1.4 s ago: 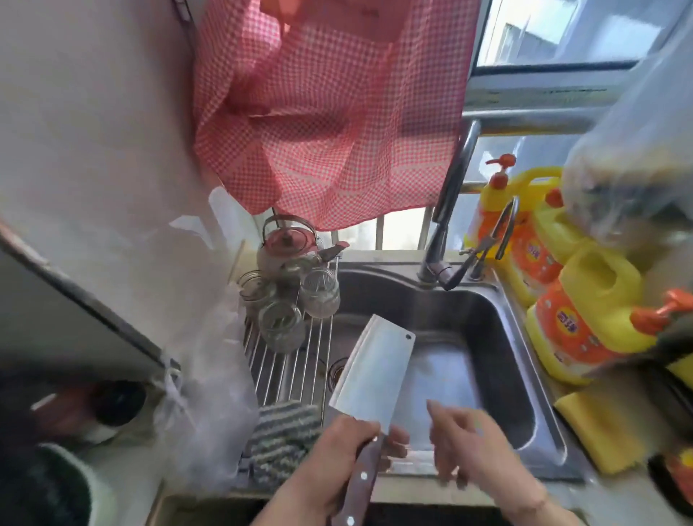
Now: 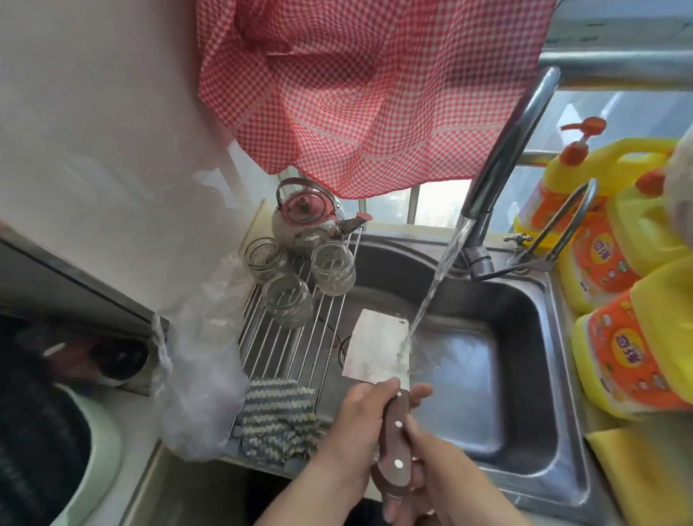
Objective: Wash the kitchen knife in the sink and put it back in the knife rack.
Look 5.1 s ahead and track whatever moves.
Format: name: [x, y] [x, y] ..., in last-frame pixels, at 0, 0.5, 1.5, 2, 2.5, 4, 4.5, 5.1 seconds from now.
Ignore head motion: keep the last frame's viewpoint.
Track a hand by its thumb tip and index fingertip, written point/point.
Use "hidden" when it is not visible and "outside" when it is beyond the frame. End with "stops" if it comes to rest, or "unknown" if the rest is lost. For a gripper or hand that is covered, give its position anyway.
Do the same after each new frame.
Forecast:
cleaver with brown wooden handle: [384, 374] [423, 355] [417, 340] [412, 336] [401, 333] [402, 344] [391, 360] [402, 370]
chrome faucet lever: [511, 269] [511, 269] [511, 269] [511, 269] [511, 269] [511, 252] stops
left hand: [405, 378]/[428, 398] [414, 391]/[430, 418] [402, 347]/[403, 340] [420, 372]/[428, 362] [410, 360]/[417, 386] [412, 368]/[420, 371] [409, 382]/[409, 406] [392, 383]/[402, 393]
right hand: [386, 420]/[372, 485] [443, 406]/[439, 414] [449, 427]/[455, 389] [443, 360]/[421, 380] [422, 354]/[402, 379] [506, 275]/[502, 269] [402, 393]/[386, 431] [430, 428]/[426, 390]

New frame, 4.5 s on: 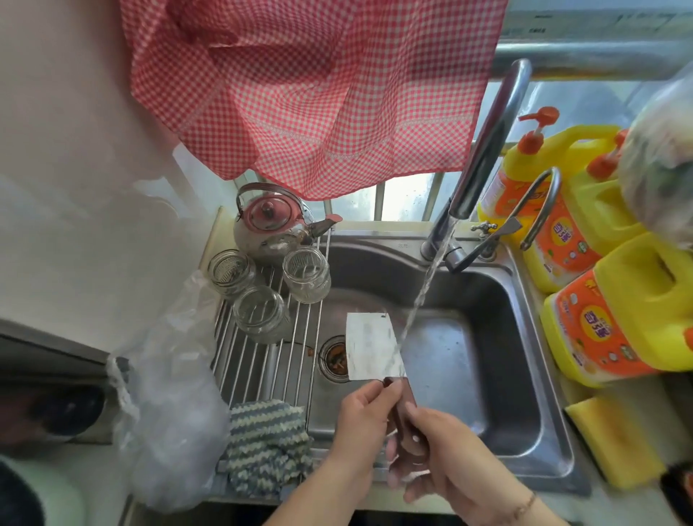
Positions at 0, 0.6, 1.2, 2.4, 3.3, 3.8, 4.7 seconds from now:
cleaver with brown wooden handle: [382, 367] [394, 375] [413, 373] outside hidden hidden hidden
left hand: [402, 386]/[404, 409] [384, 389]/[394, 397] [389, 380]/[399, 382] outside unknown
right hand: [398, 401]/[388, 443] [429, 430]/[420, 392] [488, 453]/[457, 403] unknown

